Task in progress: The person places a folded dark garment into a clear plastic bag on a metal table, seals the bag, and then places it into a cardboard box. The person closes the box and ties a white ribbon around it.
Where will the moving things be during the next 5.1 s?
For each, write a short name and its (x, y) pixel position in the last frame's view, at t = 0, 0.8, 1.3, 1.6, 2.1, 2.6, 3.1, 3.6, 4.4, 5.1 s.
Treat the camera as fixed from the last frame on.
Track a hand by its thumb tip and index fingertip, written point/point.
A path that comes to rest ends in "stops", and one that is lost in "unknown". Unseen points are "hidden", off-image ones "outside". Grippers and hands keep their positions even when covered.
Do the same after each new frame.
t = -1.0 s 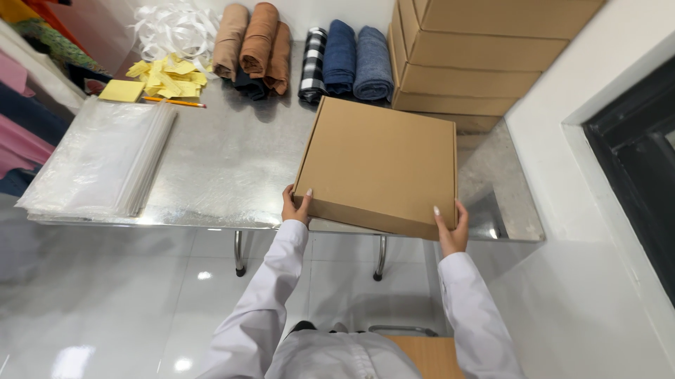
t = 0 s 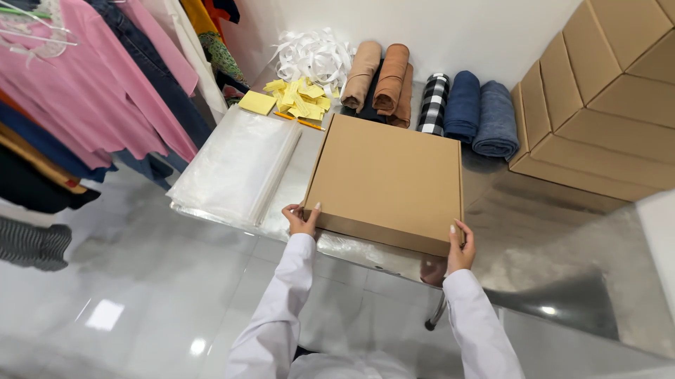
white ribbon: (314, 58) (314, 58) (314, 58) (314, 58) (332, 84) (334, 71) (340, 89) (343, 114) (339, 108) (349, 135)
left hand: (320, 207)/(296, 207) (253, 130)/(255, 131) (259, 96)/(265, 100) (291, 84)/(299, 90) (323, 56)/(329, 65) (336, 75)/(338, 81) (280, 84)/(281, 83) (335, 83)/(350, 92) (289, 108)/(289, 109) (348, 100)/(356, 106)
right hand: (453, 226)/(457, 219) (365, 133)/(366, 127) (315, 94)/(317, 90) (318, 84)/(321, 83) (330, 77)/(339, 77) (336, 38)/(323, 53) (394, 58)/(389, 59) (343, 105)/(341, 106) (382, 84)/(380, 86) (357, 123)/(354, 126)

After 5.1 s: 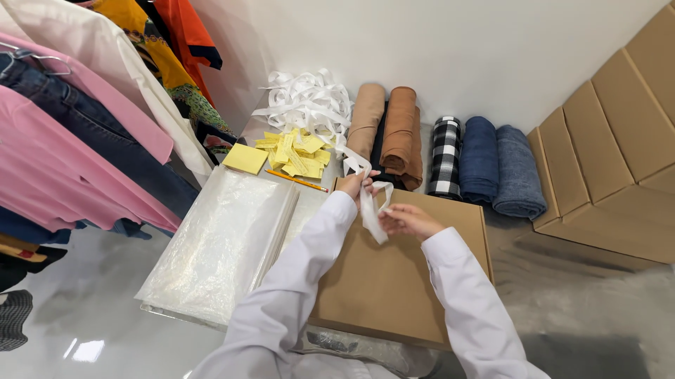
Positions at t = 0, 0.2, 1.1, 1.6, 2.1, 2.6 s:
white ribbon: (370, 206) (366, 202) (331, 171) (353, 162) (384, 182) (371, 173)
left hand: (369, 169)/(378, 175) (367, 179)/(372, 188) (312, 177)/(309, 186) (285, 169)/(285, 174) (379, 158)/(384, 165) (382, 176)/(378, 180)
right hand: (387, 210)/(383, 211) (393, 181)/(375, 182) (373, 118)/(373, 118) (454, 119)/(453, 121) (394, 183)/(387, 174) (382, 148)/(366, 155)

